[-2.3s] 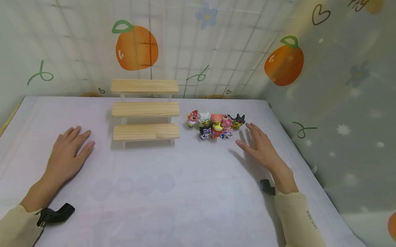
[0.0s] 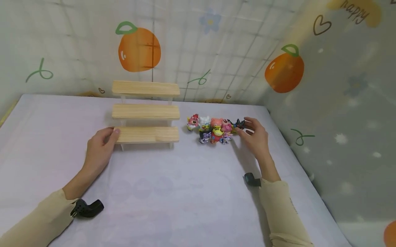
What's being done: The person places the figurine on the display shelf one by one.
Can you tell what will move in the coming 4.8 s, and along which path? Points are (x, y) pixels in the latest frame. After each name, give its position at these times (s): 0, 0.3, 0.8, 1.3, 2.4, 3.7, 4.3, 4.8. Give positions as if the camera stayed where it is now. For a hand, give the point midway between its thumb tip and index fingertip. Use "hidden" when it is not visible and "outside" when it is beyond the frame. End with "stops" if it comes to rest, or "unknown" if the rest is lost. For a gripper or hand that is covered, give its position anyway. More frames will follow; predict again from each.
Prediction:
yellow Pikachu figurine with black hood: (239, 126) (238, 126) (242, 123) (243, 120) (213, 101) (169, 84) (147, 79) (132, 78)
right hand: (251, 124) (250, 124) (253, 123) (254, 119) (227, 100) (185, 84) (163, 81) (148, 79)

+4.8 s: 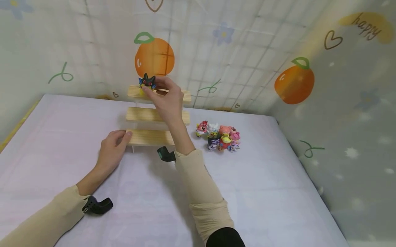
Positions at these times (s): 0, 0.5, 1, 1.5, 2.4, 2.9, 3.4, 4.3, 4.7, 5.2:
yellow Pikachu figurine with black hood: (147, 84) (137, 85) stops
right hand: (162, 86) (152, 86) (153, 86) (163, 82) (222, 88) (256, 100) (249, 117) (246, 134) stops

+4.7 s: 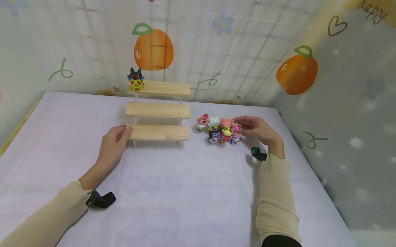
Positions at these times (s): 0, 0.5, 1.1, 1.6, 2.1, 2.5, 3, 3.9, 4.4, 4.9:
pink bear figurine on round base: (236, 128) (236, 127) (238, 120) (243, 111) (243, 105) (235, 99) (217, 93) (172, 84) (160, 83) (160, 83)
right hand: (247, 126) (248, 126) (251, 119) (256, 111) (256, 105) (249, 98) (231, 93) (186, 85) (176, 84) (175, 84)

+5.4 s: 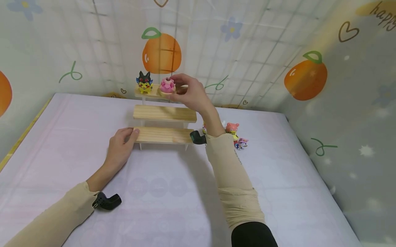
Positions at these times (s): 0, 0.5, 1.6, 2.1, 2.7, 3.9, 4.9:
small purple and pink figurine: (242, 143) (242, 143) (242, 143) (242, 143) (242, 143) (245, 139) (249, 118)
right hand: (182, 89) (182, 90) (206, 91) (235, 97) (262, 117) (255, 138) (259, 119)

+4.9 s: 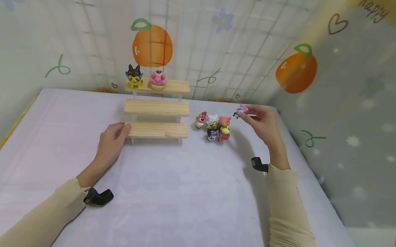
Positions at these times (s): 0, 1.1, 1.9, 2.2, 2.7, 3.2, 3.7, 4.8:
small purple and pink figurine: (241, 111) (204, 88) (180, 83) stops
right hand: (251, 112) (216, 90) (196, 85) (194, 86) (198, 85) (236, 94) (242, 108) (240, 115)

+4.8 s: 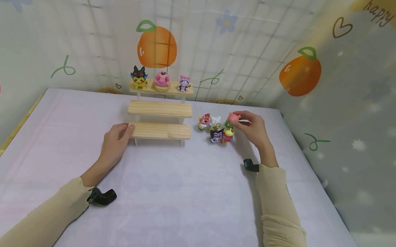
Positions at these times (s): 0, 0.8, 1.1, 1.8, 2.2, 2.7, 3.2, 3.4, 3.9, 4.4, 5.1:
green figurine with pink hood: (232, 121) (228, 111) (212, 109) (184, 102) (169, 102) (161, 102) stops
right hand: (243, 117) (239, 108) (224, 108) (196, 101) (181, 101) (172, 99) (176, 103) (179, 105) (201, 108) (232, 111) (242, 123)

